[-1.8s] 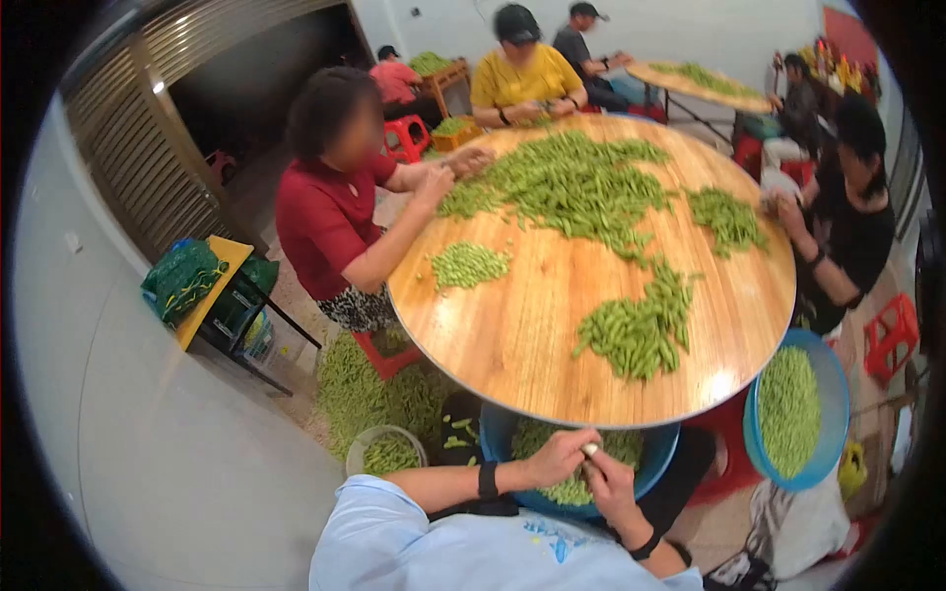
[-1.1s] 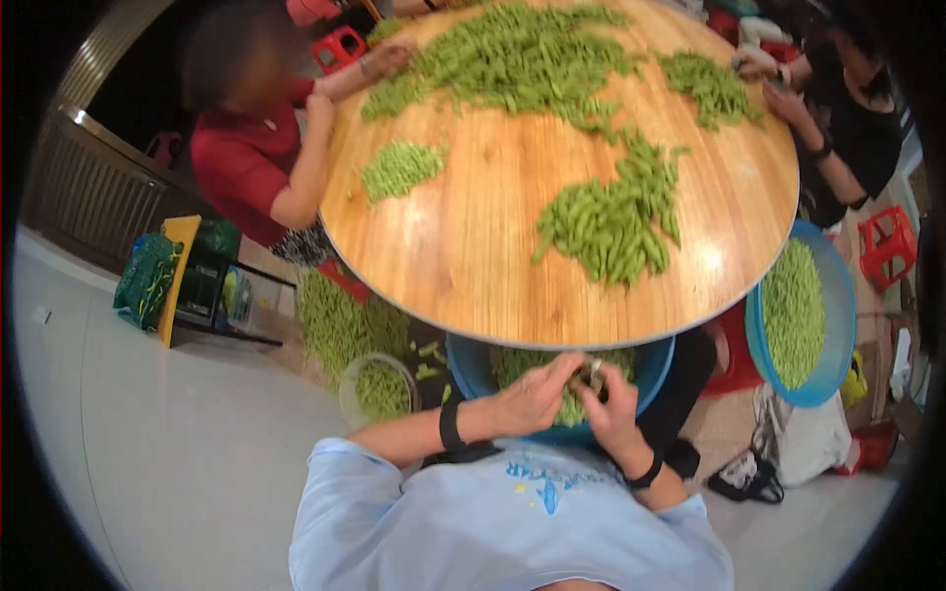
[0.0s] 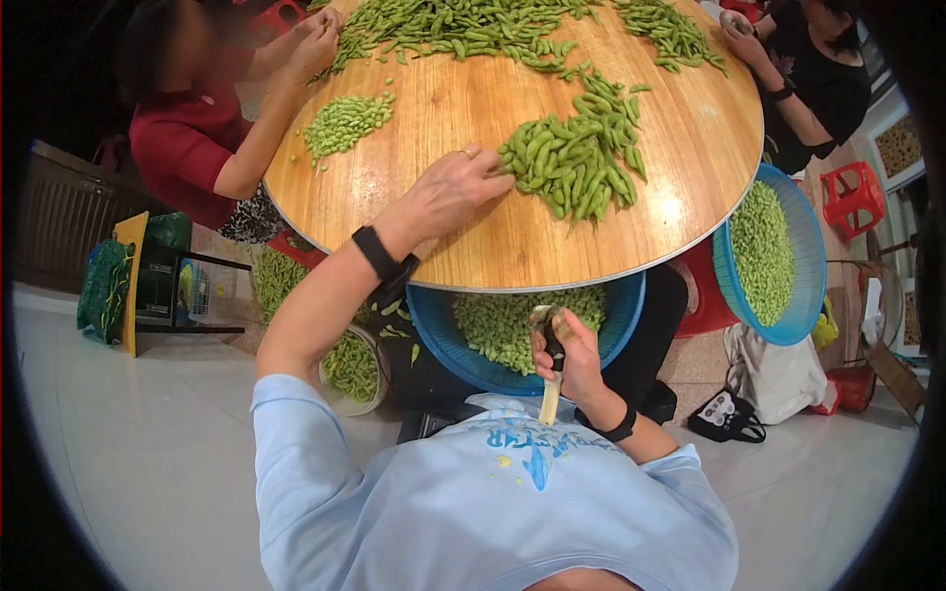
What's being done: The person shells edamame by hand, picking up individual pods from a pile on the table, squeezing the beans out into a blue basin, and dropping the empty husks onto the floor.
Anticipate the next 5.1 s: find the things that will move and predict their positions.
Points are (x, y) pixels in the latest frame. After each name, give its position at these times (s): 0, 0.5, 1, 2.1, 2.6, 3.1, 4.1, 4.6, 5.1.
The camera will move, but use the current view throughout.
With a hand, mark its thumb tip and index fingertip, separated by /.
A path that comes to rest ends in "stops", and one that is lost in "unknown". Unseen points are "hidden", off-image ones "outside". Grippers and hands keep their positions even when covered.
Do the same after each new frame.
small knife with cream handle: (554, 372) (561, 352) (559, 361) (563, 380) (564, 325) (556, 334) (574, 328) (558, 338) (559, 318)
green edamame pod: (503, 171) (541, 265) (545, 281) (541, 297) (536, 299) hidden hidden hidden hidden
green edamame pod: hidden hidden hidden hidden hidden hidden (547, 220) (540, 264) (531, 288)
left hand: (486, 191)/(501, 179) (523, 277)/(524, 258) (535, 295)/(537, 281) (532, 306)/(529, 307) (525, 307)/(534, 302) (443, 348)/(441, 347) (528, 227)/(534, 220) (530, 271)/(534, 266) (523, 285)/(531, 288)
right hand: (555, 319)/(539, 321) (567, 298)/(551, 268) (563, 309)/(547, 272) (564, 311)/(539, 291) (541, 314)/(553, 279) (546, 327)/(549, 311) (580, 271)/(566, 238) (557, 285)/(540, 251) (544, 305)/(543, 270)

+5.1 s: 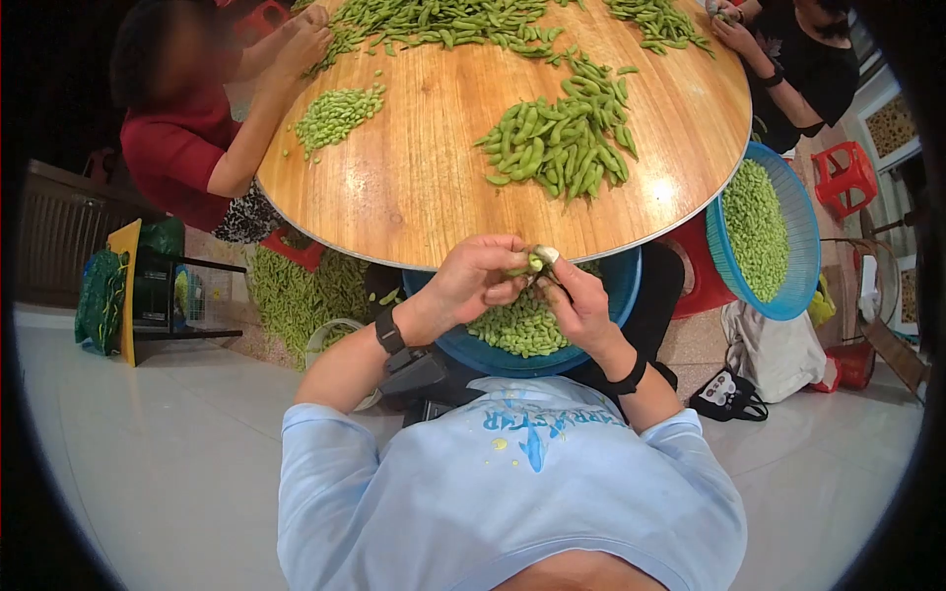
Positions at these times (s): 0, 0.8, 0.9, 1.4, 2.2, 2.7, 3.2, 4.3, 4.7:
small knife with cream handle: (559, 293) (564, 297) (563, 307) (561, 330) (547, 351) (553, 345) (556, 311) (592, 310) (596, 310)
green edamame pod: (529, 264) (530, 254) (536, 245) (503, 271) (523, 282) (528, 293) (529, 294) hidden hidden
left hand: (521, 261)/(529, 265) (531, 264)/(535, 248) (526, 263)/(538, 240) (505, 274)/(513, 266) (510, 291)/(510, 285) (514, 297)/(519, 296) (519, 295)/(518, 297) (458, 253)/(465, 243) (467, 257)/(475, 248)
right hand: (543, 282)/(540, 246) (548, 257)/(544, 253) (558, 244)/(547, 239) (529, 299)/(519, 283) (535, 304)/(518, 271) (540, 305)/(521, 279) (536, 307)/(534, 282) (578, 298)/(575, 281) (580, 300)/(578, 283)

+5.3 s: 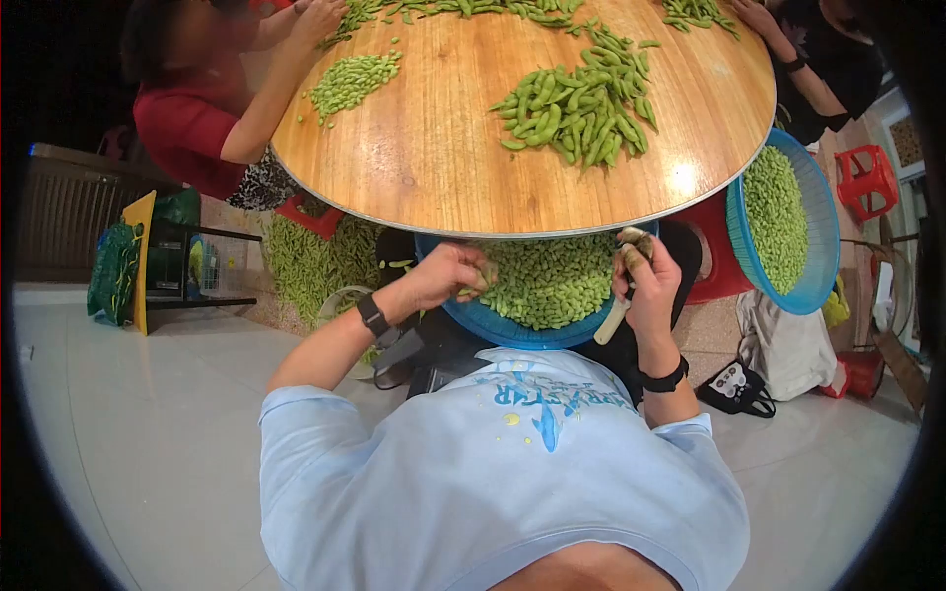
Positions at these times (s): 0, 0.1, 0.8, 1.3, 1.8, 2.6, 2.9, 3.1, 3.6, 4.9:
small knife with cream handle: (621, 300) (610, 305) (570, 326) (568, 306) (566, 309) (572, 323) (563, 319) (564, 302) (563, 271) (552, 302)
green edamame pod: hidden hidden hidden (545, 180) (549, 224) (546, 236) (544, 229) (549, 234) (514, 273) hidden
green edamame pod: hidden hidden hidden hidden (503, 149) (503, 149) (503, 149) (503, 149) (503, 149) (534, 227)
left hand: (483, 284)/(491, 276) (482, 290)/(488, 284) (536, 150)/(531, 141) (537, 178)/(535, 174) (532, 235)/(539, 237) (537, 246)/(539, 241) (529, 248)/(533, 233) (528, 246)/(533, 239) (500, 290)/(504, 277) (525, 234)/(529, 226)
right hand: (629, 248)/(621, 239) (614, 255)/(605, 246) (567, 278)/(551, 277) (568, 248)/(547, 231) (569, 249)/(547, 216) (572, 242)/(551, 236) (563, 248)/(545, 242) (551, 257)/(548, 232) (547, 277)/(552, 244) (549, 250)/(535, 214)

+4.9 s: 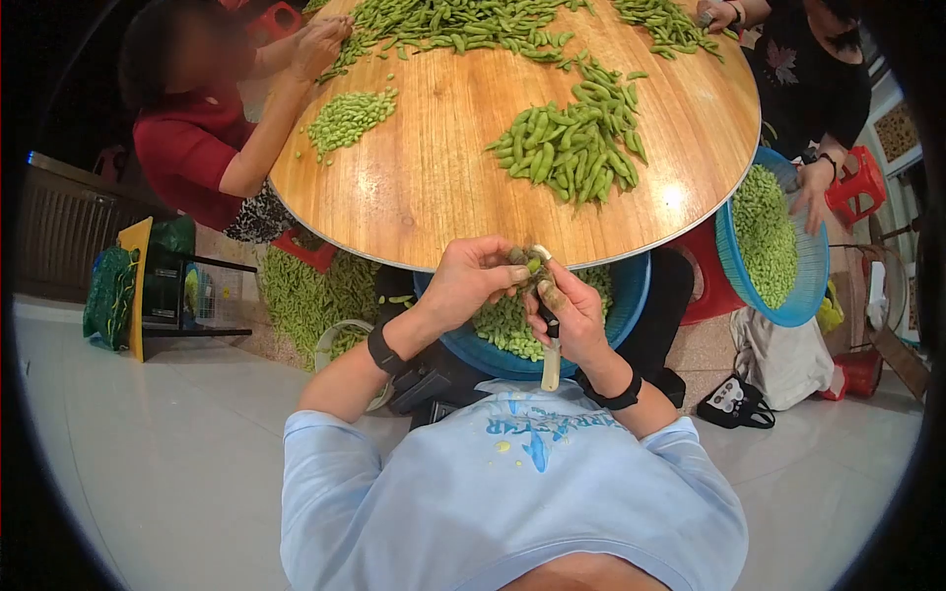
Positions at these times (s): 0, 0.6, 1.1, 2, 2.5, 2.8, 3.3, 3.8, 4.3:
small knife with cream handle: (551, 337) (556, 331) (567, 308) (566, 325) (559, 334) (560, 335) (570, 348) (564, 330) (572, 291)
green edamame pod: (532, 266) (532, 282) (482, 311) hidden hidden hidden hidden hidden hidden
green edamame pod: hidden hidden hidden (512, 189) (543, 248) (549, 253) (546, 264) (547, 266) (539, 303)
left hand: (524, 273)/(527, 265) (518, 277)/(525, 277) (474, 309)/(473, 303) (505, 193)/(509, 198) (531, 252)/(530, 255) (534, 257)/(535, 253) (532, 273)/(533, 258) (535, 271)/(537, 272) (534, 314)/(537, 309)
right hand: (547, 288)/(532, 252) (537, 303)/(521, 271) (543, 307)/(547, 282) (569, 269)/(549, 246) (562, 273)/(538, 245) (561, 275)/(542, 245) (565, 279)/(548, 266) (556, 287)/(546, 259) (559, 291)/(563, 268)

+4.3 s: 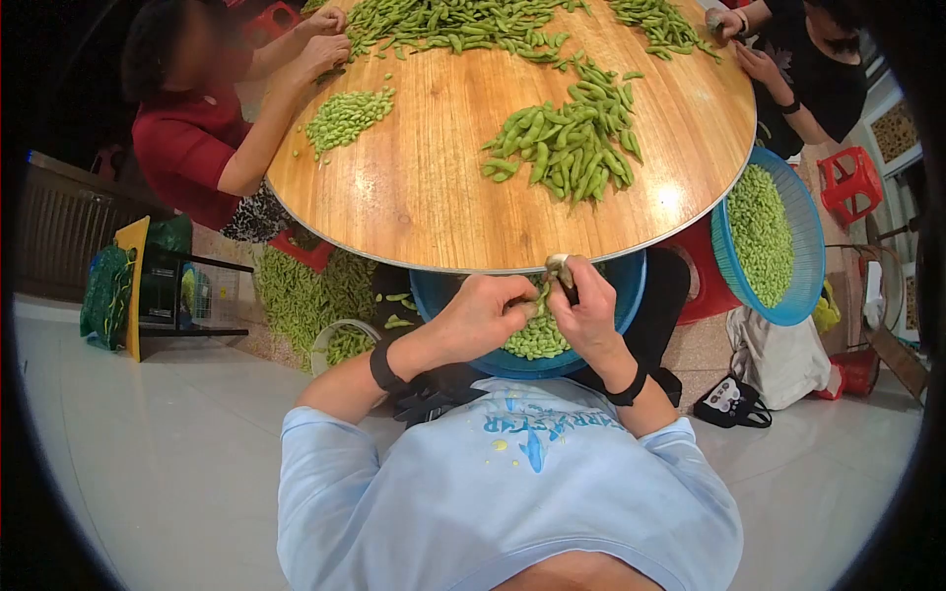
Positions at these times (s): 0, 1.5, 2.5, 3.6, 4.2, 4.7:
small knife with cream handle: (568, 288) (561, 346) (563, 337) (560, 282) (551, 308) (568, 320)
green edamame pod: hidden (498, 162) (540, 260) (533, 269) (427, 321) hidden
left hand: (530, 311)/(533, 306) (492, 169)/(493, 159) (523, 266)/(526, 267) (523, 284)/(525, 274) (422, 329)/(420, 320) (479, 173)/(476, 165)
right hand: (555, 288)/(558, 265) (557, 291)/(533, 284) (561, 277)/(537, 254) (544, 279)/(550, 246) (537, 314)/(540, 292) (548, 300)/(538, 275)

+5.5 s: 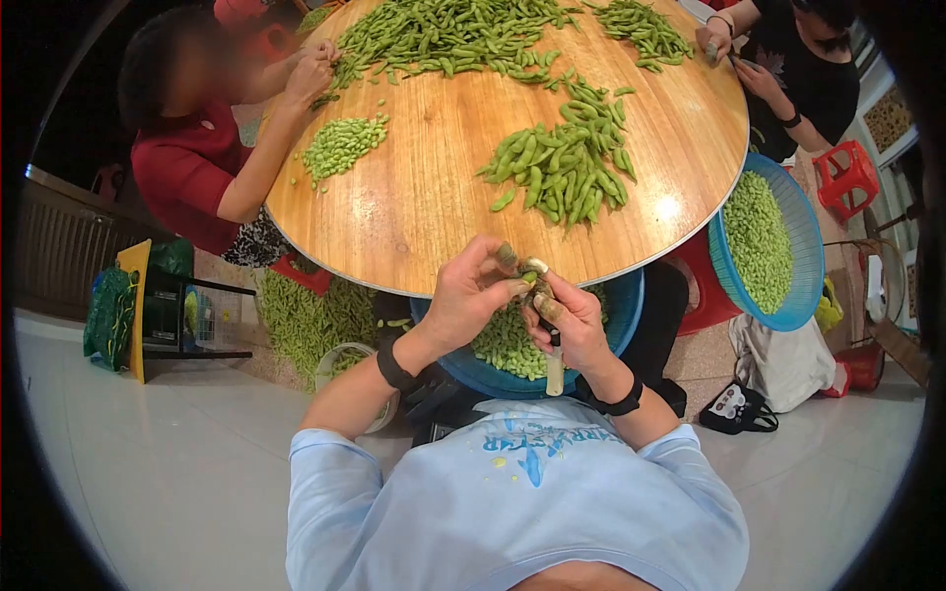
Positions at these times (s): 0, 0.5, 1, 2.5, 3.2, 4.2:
small knife with cream handle: (554, 347) (555, 333) (558, 322) (553, 361) (555, 358) (552, 343)
green edamame pod: (503, 199) (503, 199) (503, 199) (530, 287) (533, 300) (529, 302)
left hand: (523, 285)/(512, 260) (524, 295)/(519, 270) (420, 325)/(410, 319) (520, 296)/(520, 280) (518, 294)/(520, 274) (521, 313)/(523, 299)
right hand: (543, 300)/(526, 265) (539, 315)/(531, 290) (539, 332)/(541, 311) (547, 305)/(526, 278) (545, 314)/(525, 292) (540, 307)/(534, 302)

